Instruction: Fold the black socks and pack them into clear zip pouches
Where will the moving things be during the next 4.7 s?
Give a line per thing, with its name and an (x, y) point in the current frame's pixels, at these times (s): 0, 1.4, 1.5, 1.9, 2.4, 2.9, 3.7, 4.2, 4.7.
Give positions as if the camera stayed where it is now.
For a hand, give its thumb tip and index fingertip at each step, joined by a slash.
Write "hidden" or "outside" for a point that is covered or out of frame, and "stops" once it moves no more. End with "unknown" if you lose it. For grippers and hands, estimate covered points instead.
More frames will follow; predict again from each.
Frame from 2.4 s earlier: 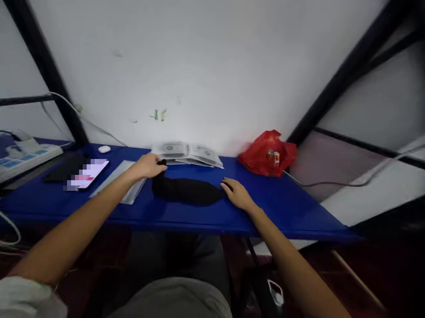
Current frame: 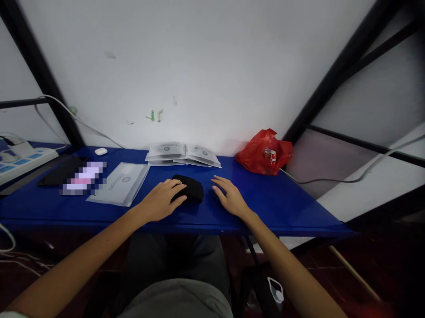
black socks: (187, 188) (177, 190) (178, 187) (191, 183) (234, 186) (232, 191) (224, 188) stops
frosted zip pouch with logo: (121, 184) (121, 184) (121, 184) (117, 183) (174, 180) (188, 183) (178, 179) stops
left hand: (185, 196)/(188, 186) (157, 186)/(161, 185) (152, 183)/(156, 182) (134, 185)/(137, 186) (172, 185)/(177, 187) (173, 184)/(174, 186) (161, 187)/(165, 185) stops
right hand: (214, 187)/(210, 180) (177, 188)/(172, 181) (179, 185)/(175, 179) (191, 181)/(188, 175) (209, 188)/(206, 183) (197, 193)/(189, 181) (223, 197)/(226, 190) (231, 201)/(224, 185) (230, 197)/(222, 182)

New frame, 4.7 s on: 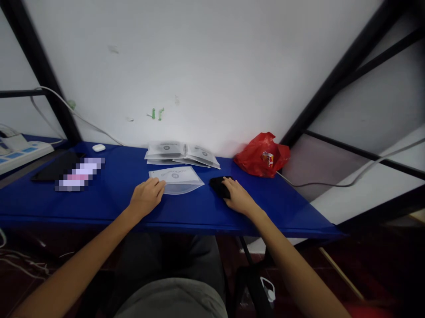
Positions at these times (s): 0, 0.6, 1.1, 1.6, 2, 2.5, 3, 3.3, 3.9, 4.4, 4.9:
black socks: (221, 187) (217, 187) (215, 187) (213, 195) (195, 190) (194, 192) (189, 190) (187, 190) (190, 195) stops
frosted zip pouch with logo: (177, 179) (178, 178) (179, 178) (180, 176) (184, 174) (180, 173) (188, 183) (185, 182) stops
left hand: (163, 185)/(164, 187) (166, 180)/(165, 185) (166, 181)/(165, 185) (165, 181)/(168, 183) (170, 182)/(173, 184) (182, 184)/(185, 186) (183, 192)/(189, 191) (176, 190)/(182, 188) (172, 192)/(181, 188) (171, 194)/(181, 191) (170, 196)/(179, 193)
right hand: (228, 198)/(220, 183) (229, 196)/(216, 184) (227, 196)/(214, 182) (228, 202)/(211, 190) (207, 198)/(195, 183) (204, 198)/(192, 183) (189, 186)/(181, 178) (184, 191)/(182, 178) (192, 211)/(194, 208) (188, 214)/(197, 202) (193, 210)/(201, 207)

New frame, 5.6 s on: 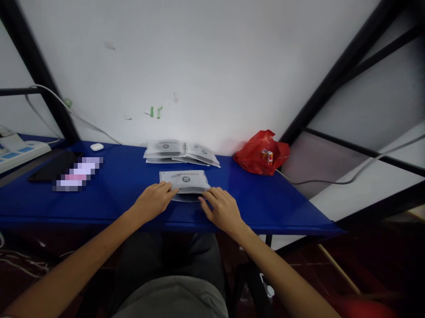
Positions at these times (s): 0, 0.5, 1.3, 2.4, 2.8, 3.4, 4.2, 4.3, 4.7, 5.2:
frosted zip pouch with logo: (185, 184) (184, 184) (180, 180) (173, 182) (171, 181) (177, 183) (179, 183) (179, 184) (178, 183) (186, 158)
left hand: (171, 195)/(178, 190) (169, 201)/(175, 199) (164, 187)/(172, 189) (167, 183)/(173, 187) (152, 176)/(155, 180) (156, 185)/(161, 187) (155, 194)/(156, 186) (155, 193)/(155, 186) (155, 184)/(155, 188) (161, 155)/(162, 158)
right hand: (199, 198)/(201, 198) (198, 206)/(198, 202) (187, 194)/(186, 189) (174, 186)/(169, 187) (192, 187)/(188, 187) (199, 191)/(196, 192) (206, 192)/(204, 188) (206, 192)/(204, 189) (202, 186)/(201, 190) (209, 163)/(209, 166)

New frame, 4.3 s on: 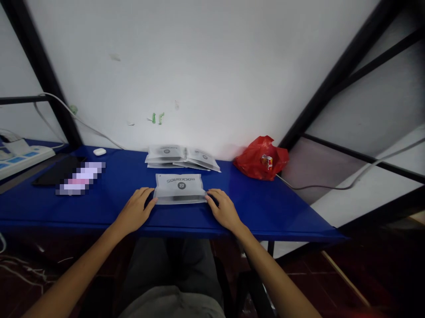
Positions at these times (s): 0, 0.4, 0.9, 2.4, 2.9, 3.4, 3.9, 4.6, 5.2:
frosted zip pouch with logo: (180, 188) (179, 188) (187, 163) (188, 155) stops
left hand: (156, 198)/(157, 190) (156, 188)/(156, 193) (162, 160)/(164, 162) (172, 166)/(169, 157) (165, 181)/(163, 177) (165, 181)/(164, 177) (164, 182)/(164, 177) (171, 157)/(171, 156) (171, 157)/(173, 159)
right hand: (207, 197)/(204, 194) (203, 190)/(202, 195) (210, 168)/(210, 171) (199, 172)/(200, 163) (202, 186)/(202, 181) (203, 187)/(202, 182) (203, 188)/(202, 181) (209, 163)/(208, 164) (208, 165)/(207, 167)

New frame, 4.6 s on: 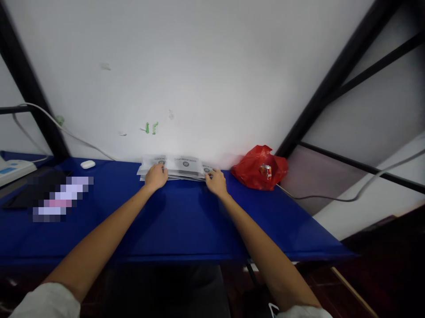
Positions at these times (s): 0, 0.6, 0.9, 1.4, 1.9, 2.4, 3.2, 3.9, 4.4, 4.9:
frosted zip pouch with logo: (185, 165) (185, 167) (186, 171) (180, 202) (181, 201) (177, 202) (157, 207) (177, 202) (179, 207) (181, 210)
left hand: (166, 169)/(166, 168) (166, 169)/(168, 171) (166, 172)/(168, 173) (152, 207)/(152, 200) (163, 217)/(169, 204) (163, 213)/(174, 212) (180, 217)/(181, 218) (157, 220)/(152, 223) (176, 197)/(173, 198) (175, 193)/(167, 205)
right hand: (206, 174)/(205, 175) (205, 176)/(204, 179) (206, 182)/(206, 185) (210, 211)/(207, 210) (210, 220)/(200, 210) (205, 215)/(200, 212) (188, 217)/(183, 219) (207, 199)/(206, 199) (196, 204)/(195, 202) (191, 201)/(188, 197)

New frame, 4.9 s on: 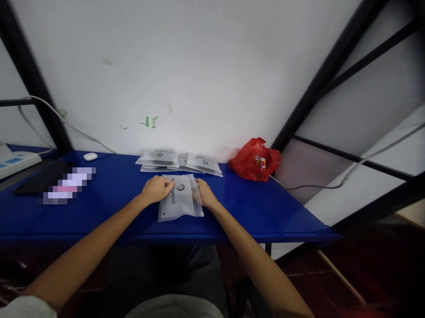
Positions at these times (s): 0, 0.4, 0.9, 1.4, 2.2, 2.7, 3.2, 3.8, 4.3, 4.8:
black socks: hidden hidden (195, 188) (197, 189) (184, 184) (184, 184) (183, 183) (184, 188) (177, 194) (190, 192)
frosted zip pouch with logo: (180, 196) (182, 201) (162, 199) (133, 198) (117, 189) stops
left hand: (174, 181)/(167, 193) (156, 183)/(158, 185) (134, 182)/(136, 185) (160, 197)/(156, 188) (166, 186)/(164, 179) (167, 186)/(173, 175) (190, 193)/(191, 190) (164, 171)/(164, 165) (170, 191)/(167, 189) (165, 188)/(166, 187)
right hand: (189, 190)/(186, 186) (188, 194)/(183, 188) (205, 191)/(201, 186) (208, 192)/(205, 187) (209, 190)/(211, 183) unknown

